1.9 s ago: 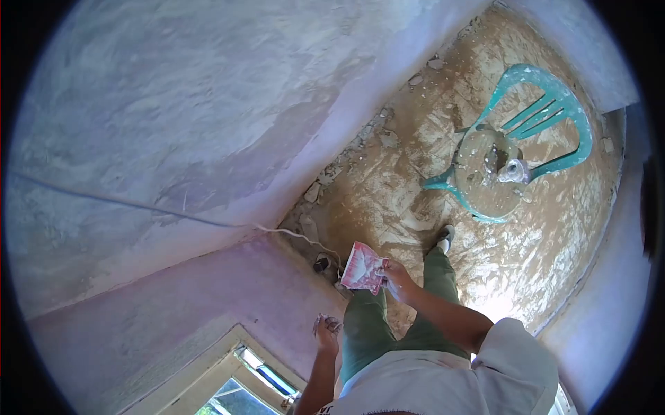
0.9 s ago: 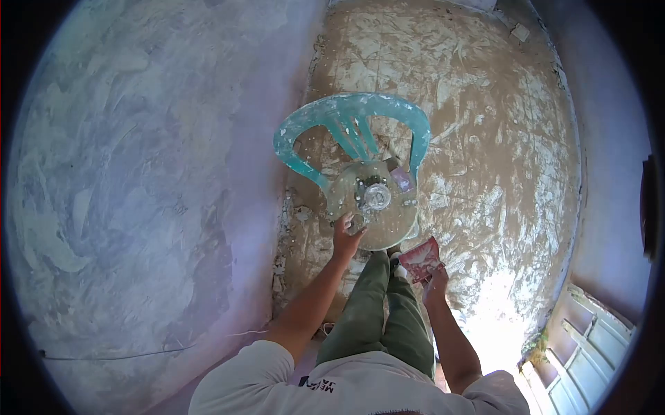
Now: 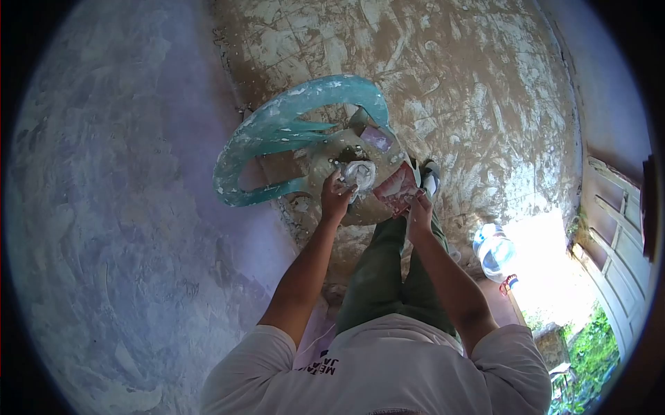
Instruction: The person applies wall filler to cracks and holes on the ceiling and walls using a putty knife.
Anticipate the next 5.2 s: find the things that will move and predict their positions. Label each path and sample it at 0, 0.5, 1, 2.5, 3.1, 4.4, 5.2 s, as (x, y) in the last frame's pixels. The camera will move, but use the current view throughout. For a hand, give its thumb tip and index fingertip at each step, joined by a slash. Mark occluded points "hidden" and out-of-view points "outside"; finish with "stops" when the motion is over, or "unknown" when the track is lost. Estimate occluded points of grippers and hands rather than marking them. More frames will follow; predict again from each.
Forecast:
red plastic filler spreader: (398, 188) (392, 189) (387, 189) (377, 182) (378, 181) (382, 182) (376, 203)
narrow putty knife with dark handle: (344, 172) (351, 194) (352, 187) (355, 173) (357, 172) (343, 177) (331, 204)
left hand: (356, 189)/(339, 170) (354, 202)/(344, 195) (356, 193)/(348, 188) (356, 176)/(349, 170) (356, 176)/(350, 170) (341, 181)/(337, 176) (308, 222)/(306, 211)
right hand: (410, 197)/(408, 192) (405, 197)/(402, 195) (399, 199)/(396, 195) (386, 187)/(388, 176) (387, 186)/(389, 177) (390, 190)/(393, 178) (394, 196)/(386, 190)

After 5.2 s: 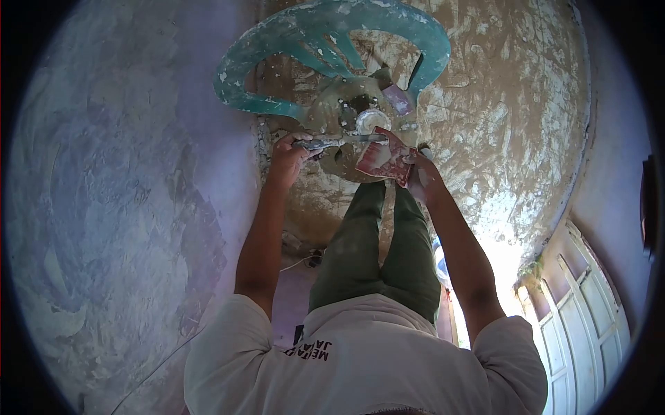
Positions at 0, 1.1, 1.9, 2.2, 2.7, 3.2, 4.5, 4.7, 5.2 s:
red plastic filler spreader: (386, 158) (410, 158) (408, 222) (366, 270) (304, 361) (299, 370) (202, 339) (193, 357) (211, 333)
left hand: (306, 150)/(309, 137) (315, 146)/(315, 136) (300, 222)/(300, 224) (329, 319)/(327, 315) (365, 338)/(370, 333) (337, 349)/(337, 345) (285, 368)/(287, 365) stops
right hand: (408, 158)/(400, 150) (434, 166)/(423, 150) (437, 232)/(430, 208) (390, 277)/(376, 255) (309, 364)/(300, 355) (304, 371)/(300, 366) (197, 337)/(199, 338) (187, 354)/(187, 354) (210, 334)/(209, 330)

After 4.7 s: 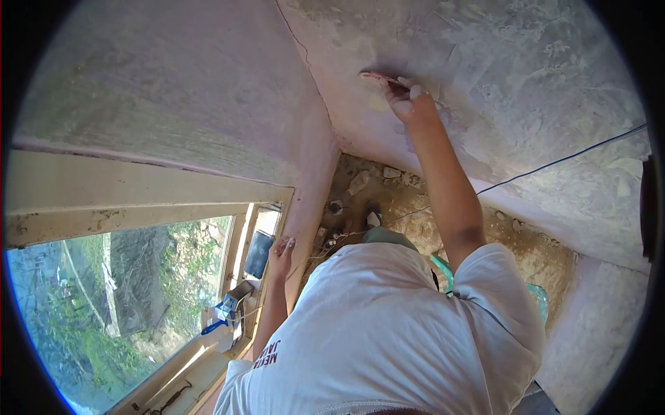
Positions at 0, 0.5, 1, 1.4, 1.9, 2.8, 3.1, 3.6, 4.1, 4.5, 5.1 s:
red plastic filler spreader: (382, 80) (385, 127) (389, 100) (398, 116) (401, 102) (384, 93) (353, 95) (334, 11) (349, 79) (340, 54) (335, 64)
left hand: (293, 241)/(293, 239) (292, 246)/(293, 242) (288, 248)/(289, 244) (287, 250)/(288, 246) (285, 249)/(287, 245) (284, 249)/(287, 245) (284, 252)/(286, 248) stops
right hand: (405, 80)/(396, 74) (389, 129)/(387, 123) (406, 98)/(399, 92) (405, 119)/(405, 113) (405, 107)/(407, 99) (389, 88)/(391, 84) (355, 100)/(357, 92) outside (361, 68)/(356, 62) (347, 59)/(345, 46) (348, 67)/(338, 56)

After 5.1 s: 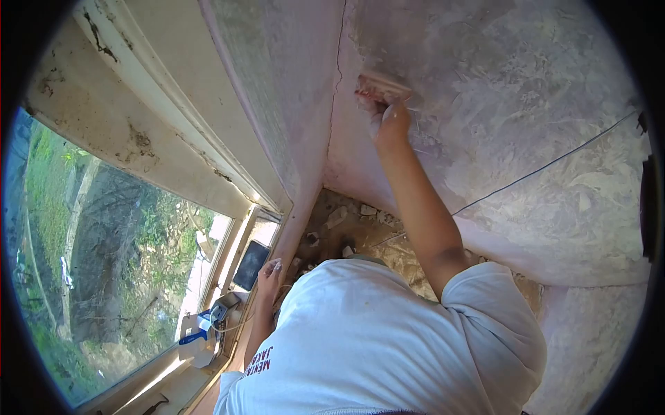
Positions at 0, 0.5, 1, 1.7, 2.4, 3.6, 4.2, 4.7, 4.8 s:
red plastic filler spreader: (381, 90) (364, 31) (353, 92) (358, 79) outside outside (392, 174) (386, 159) (386, 149)
right hand: (392, 94)/(384, 85) (398, 29)/(382, 20) (365, 90)/(361, 84) (370, 73)/(357, 63) (422, 7)/outside outside (395, 178)/(396, 173) (388, 157)/(386, 154) (390, 144)/(388, 141)

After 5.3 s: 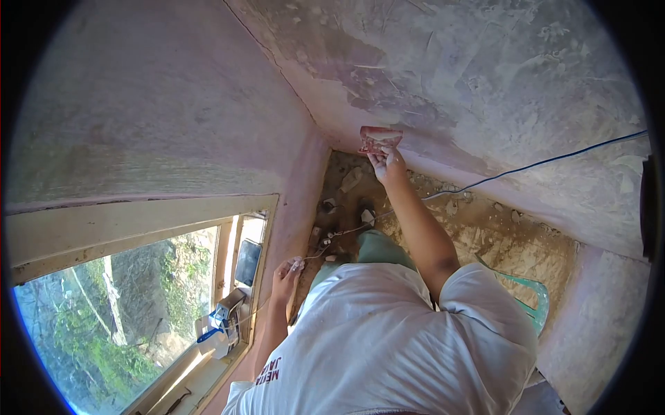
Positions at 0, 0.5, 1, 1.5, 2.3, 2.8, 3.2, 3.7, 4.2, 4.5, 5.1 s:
red plastic filler spreader: (379, 140) (379, 118) (383, 140) (368, 102) (357, 91) (335, 99) (312, 77) (288, 124) (306, 145) (314, 146) (324, 111)
left hand: (298, 264)/(300, 260) (296, 265)/(299, 260) (292, 260)/(296, 256) (288, 260)/(291, 256) (285, 264)/(289, 258) (280, 271)/(284, 266) (275, 276)/(278, 271) (283, 227)/(286, 218) (305, 170)/(307, 161) (308, 169)/(311, 160) (311, 114)/(316, 113)
right hand: (383, 147)/(384, 139) (385, 118)/(384, 114) (387, 146)/(389, 140) (376, 110)/(380, 101) (367, 91)/(367, 87) (348, 114)/(350, 102) (324, 70)/(324, 68) (303, 140)/(300, 124) (321, 156)/(318, 142) (337, 168)/(334, 154) (449, 213)/(442, 204)

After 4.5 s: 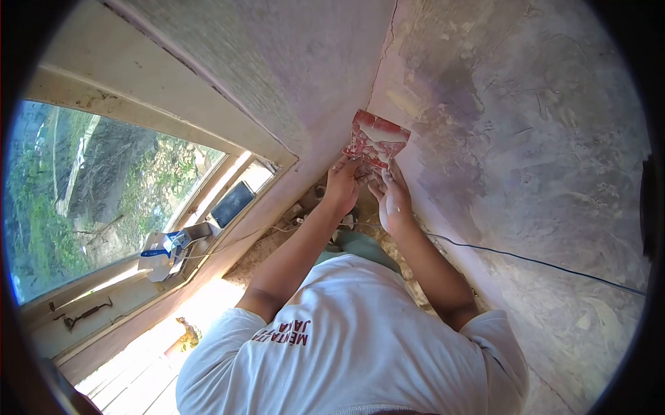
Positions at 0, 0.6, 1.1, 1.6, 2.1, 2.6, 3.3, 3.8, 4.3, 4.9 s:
red plastic filler spreader: (376, 141) (388, 114) (399, 105) (400, 96) (407, 95) (406, 94) (408, 62) (403, 68) (389, 154) (369, 200)
left hand: (358, 158)/(365, 151) (376, 110)/(380, 112) (381, 101)/(388, 107) (377, 98)/(386, 106) (390, 88)/(395, 98) (386, 84)/(391, 93) (386, 38)/(391, 53) (380, 62)/(387, 64) (380, 170)/(379, 161) (354, 224)/(358, 218)
right hand: (386, 173)/(386, 158) (437, 262)/(435, 251) (463, 246)/(462, 239) (466, 243)/(464, 236) (466, 241)/(464, 235) (466, 240)/(464, 234) (462, 235)/(460, 228) (453, 230)/(451, 222) (420, 236)/(412, 230) (362, 213)/(358, 208)

